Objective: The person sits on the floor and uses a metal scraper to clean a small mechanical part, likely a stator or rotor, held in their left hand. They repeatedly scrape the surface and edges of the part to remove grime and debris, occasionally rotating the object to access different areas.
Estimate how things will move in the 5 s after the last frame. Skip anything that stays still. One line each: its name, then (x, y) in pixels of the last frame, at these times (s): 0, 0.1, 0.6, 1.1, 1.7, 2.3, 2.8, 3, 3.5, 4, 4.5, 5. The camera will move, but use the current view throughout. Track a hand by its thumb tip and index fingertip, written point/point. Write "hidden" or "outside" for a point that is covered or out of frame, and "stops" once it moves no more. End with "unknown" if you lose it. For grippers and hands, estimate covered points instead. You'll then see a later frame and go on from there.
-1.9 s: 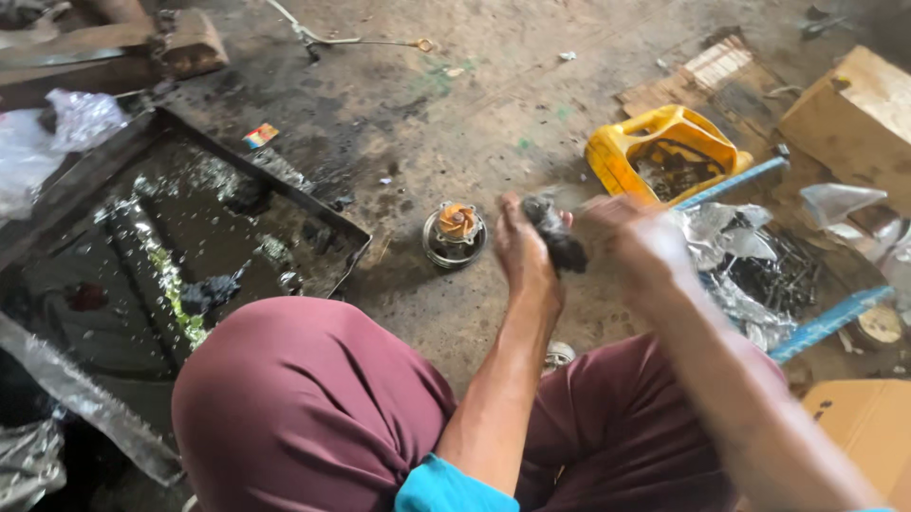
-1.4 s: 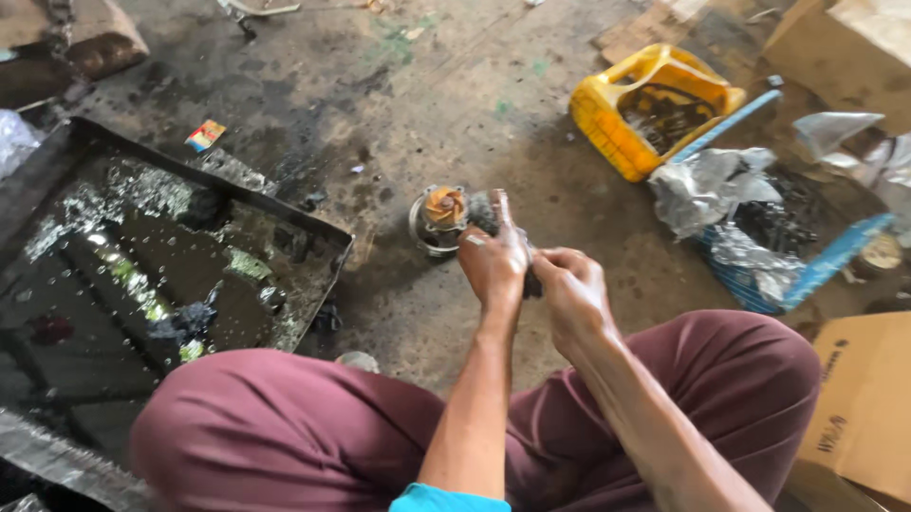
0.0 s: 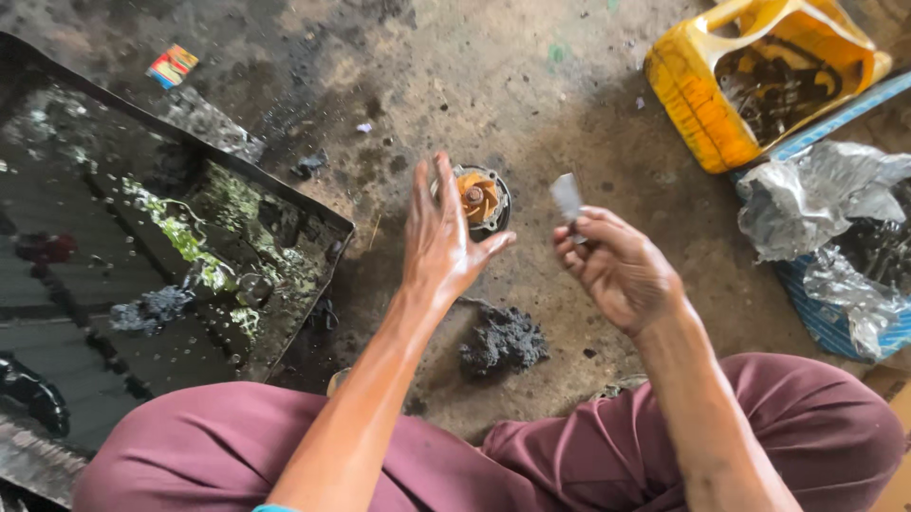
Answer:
flat metal scraper blade: (569, 206) (545, 215) (522, 205) (512, 204) (506, 202) (509, 214) (509, 217) (512, 203) (511, 205) (510, 205) (504, 205) (504, 197)
left hand: (512, 240)/(437, 147) (510, 227)/(458, 145) (494, 221)/(455, 139) (503, 210)/(453, 158) (502, 202)/(449, 156) (501, 209)/(455, 157) (503, 212)/(458, 160) (503, 219)/(461, 165) (498, 229)/(470, 167) (488, 235)/(468, 165) (495, 213)/(464, 159) (493, 217)/(471, 164)
right hand: (589, 221)/(583, 212) (564, 224)/(565, 215) (528, 215)/(532, 194) (507, 207)/(519, 192) (498, 201)/(514, 180) (499, 202)/(514, 181) (504, 218)/(516, 199) (506, 204)/(517, 183) (508, 209)/(518, 189) (505, 204)/(514, 184) (494, 207)/(506, 182) (495, 194)/(507, 172)

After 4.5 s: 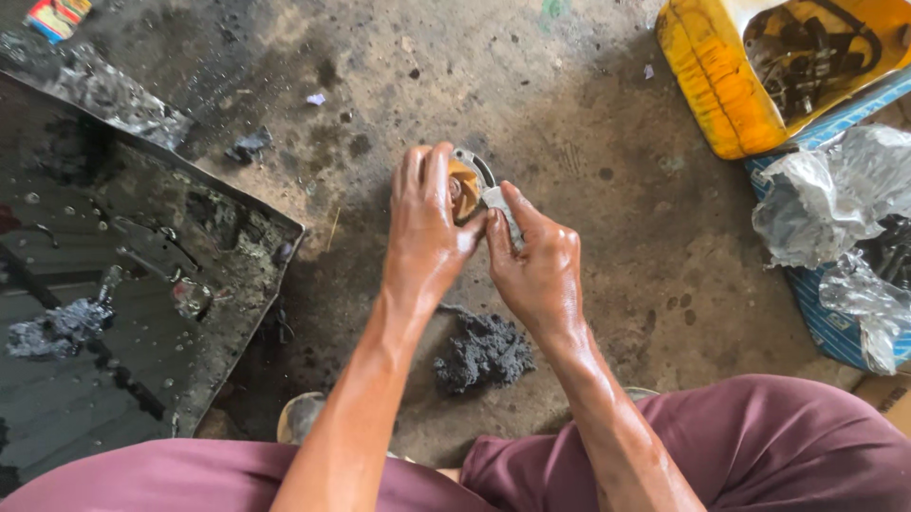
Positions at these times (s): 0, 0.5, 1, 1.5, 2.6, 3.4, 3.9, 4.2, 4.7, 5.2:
flat metal scraper blade: (504, 213) (504, 205) (503, 203) (506, 198) (539, 147) (487, 138) (498, 160) (503, 169) (515, 158) (513, 147)
left hand: (491, 219)/(453, 150) (489, 224)/(462, 158) (485, 231)/(467, 161) (486, 232)/(470, 162) (484, 225)/(464, 153) (482, 221)/(459, 150) (484, 228)/(463, 154) (484, 227)/(465, 155) (484, 245)/(479, 143) (477, 233)/(481, 158)
right hand: (491, 218)/(506, 182) (494, 202)/(509, 171) (496, 207)/(508, 176) (498, 202)/(510, 174) (517, 165)/(523, 153) (495, 161)/(498, 157) (496, 181)/(507, 171) (497, 181)/(509, 175) (507, 177)/(514, 175) (507, 170)/(517, 172)

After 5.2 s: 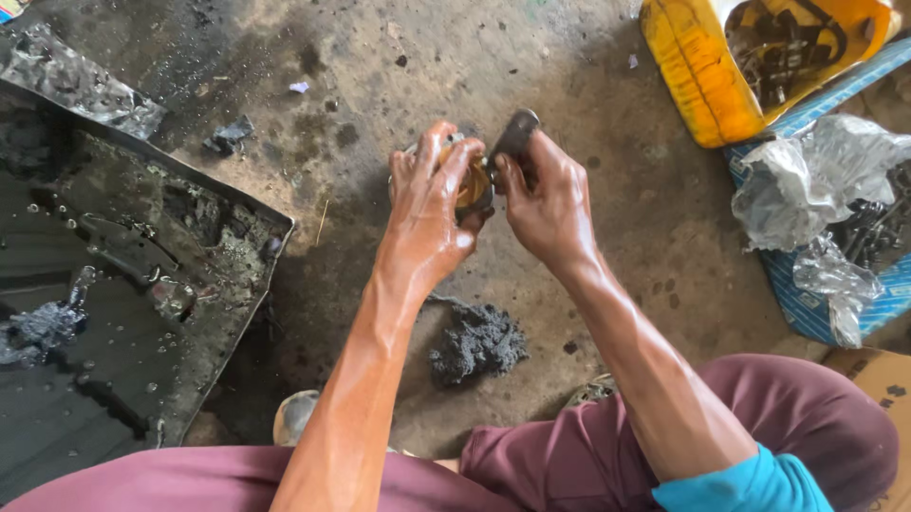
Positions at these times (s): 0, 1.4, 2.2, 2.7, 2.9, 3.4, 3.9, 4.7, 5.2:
metal water pump with orange impeller: (465, 179) (469, 180) (471, 192) stops
flat metal scraper blade: (510, 141) (519, 153) (512, 149) (512, 161) (510, 184) (521, 162) (514, 186) (518, 181) (519, 169)
left hand: (474, 228)/(479, 152) (488, 215)/(463, 141) (493, 237)/(476, 148) (492, 222)/(467, 148) (493, 214)/(464, 143) (492, 239)/(474, 145) (483, 217)/(467, 142) (486, 227)/(476, 148) (484, 230)/(476, 152)
right hand: (504, 164)/(514, 165) (506, 178)/(515, 179) (503, 171)/(511, 163) (501, 181)/(510, 175) (500, 182)/(512, 179) (506, 174)/(518, 171) (503, 197)/(512, 194) (508, 188)/(517, 184) (508, 191)/(517, 184)

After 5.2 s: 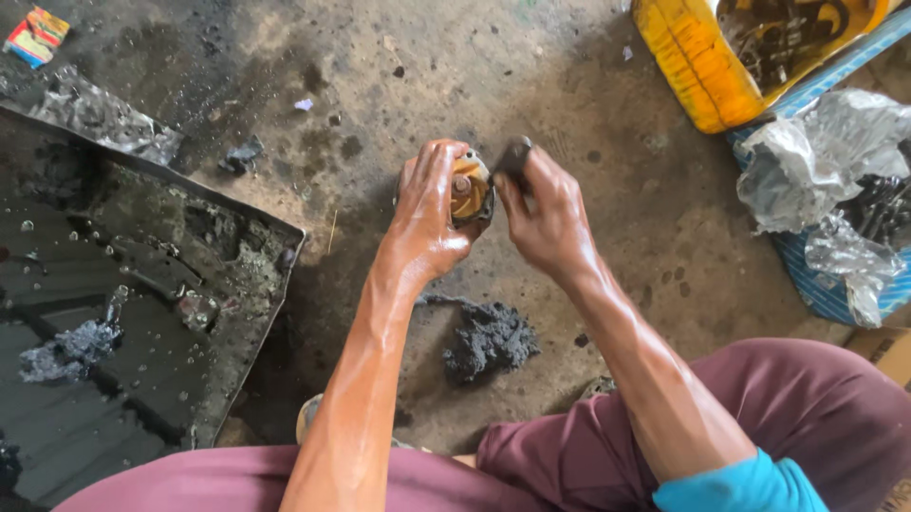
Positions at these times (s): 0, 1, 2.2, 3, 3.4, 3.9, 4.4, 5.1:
flat metal scraper blade: (510, 162) (502, 164) (512, 177) (506, 152) (500, 156) (504, 166) (488, 138) (494, 158)
left hand: (481, 224)/(466, 148) (483, 225)/(460, 151) (475, 225)/(459, 144) (467, 225)/(457, 134) (472, 221)/(457, 149) (470, 223)/(459, 155) (460, 239)/(462, 159) (465, 230)/(457, 159)
right hand: (500, 184)/(508, 177) (495, 178)/(505, 177) (499, 193)/(506, 186) (496, 174)/(507, 177) (491, 180)/(503, 176) (489, 191)/(502, 186) (485, 158)/(485, 152) (491, 175)/(492, 171)

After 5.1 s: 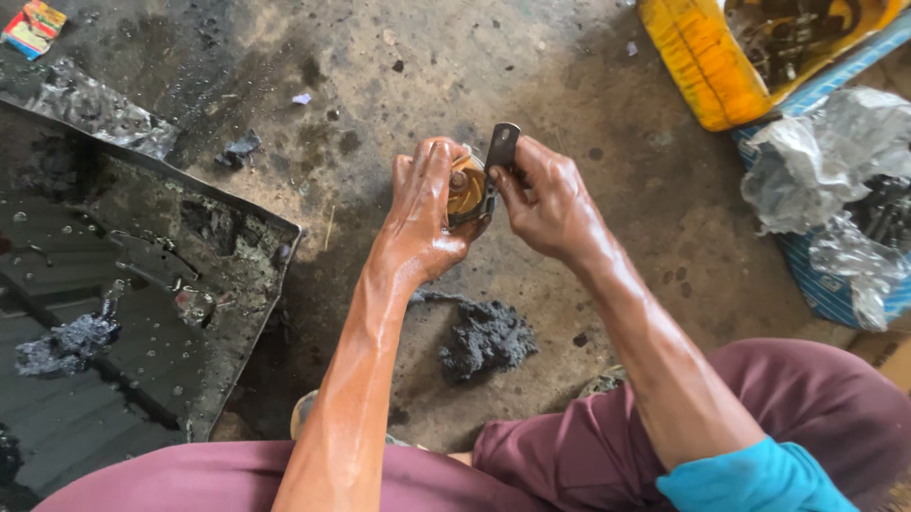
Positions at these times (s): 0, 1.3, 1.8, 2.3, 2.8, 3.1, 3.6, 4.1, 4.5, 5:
flat metal scraper blade: (500, 152) (508, 155) (510, 165) (515, 167) (519, 159) (514, 179) (543, 163) (529, 169) (518, 163) (518, 178)
left hand: (469, 226)/(462, 153) (485, 222)/(457, 148) (491, 228)/(451, 143) (485, 231)/(467, 144) (479, 228)/(466, 149) (478, 220)/(464, 148) (486, 227)/(448, 147) (489, 217)/(452, 132) (487, 236)/(460, 139) (483, 230)/(461, 154)
right hand: (495, 169)/(496, 166) (502, 173)/(514, 176) (497, 186)/(506, 182) (506, 180)/(510, 180) (506, 183)/(515, 184) (504, 190)/(513, 190) (520, 182)/(520, 185) (511, 186)/(509, 187) (509, 179)/(514, 178) (507, 199)/(511, 204)

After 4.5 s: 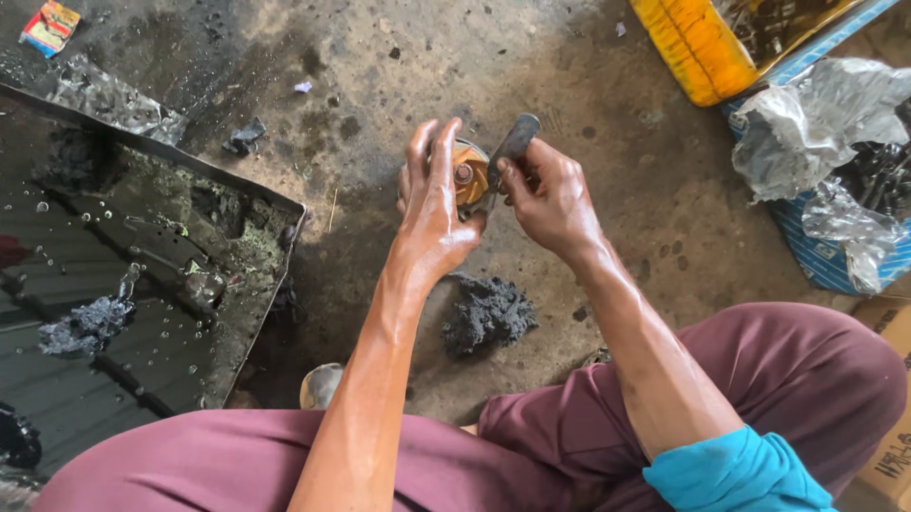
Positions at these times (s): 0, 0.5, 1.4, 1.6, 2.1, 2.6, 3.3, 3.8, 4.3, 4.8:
flat metal scraper blade: (511, 146) (510, 160) (506, 164) (507, 157) (511, 157) (505, 143) (505, 172) (508, 142) (510, 155) (548, 148)
left hand: (483, 219)/(453, 124) (479, 214)/(455, 139) (484, 216)/(456, 132) (488, 215)/(452, 137) (492, 207)/(447, 137) (483, 215)/(452, 139) (486, 200)/(440, 136) (470, 208)/(459, 127) (475, 198)/(450, 131) (475, 219)/(457, 123)
right hand: (503, 162)/(507, 161) (501, 181)/(505, 186) (501, 172)/(505, 169) (503, 176)/(508, 174) (500, 189)/(505, 187) (500, 164)/(508, 164) (497, 184)/(505, 182) (499, 161)/(508, 161) (496, 177)/(503, 179) (527, 167)/(523, 170)

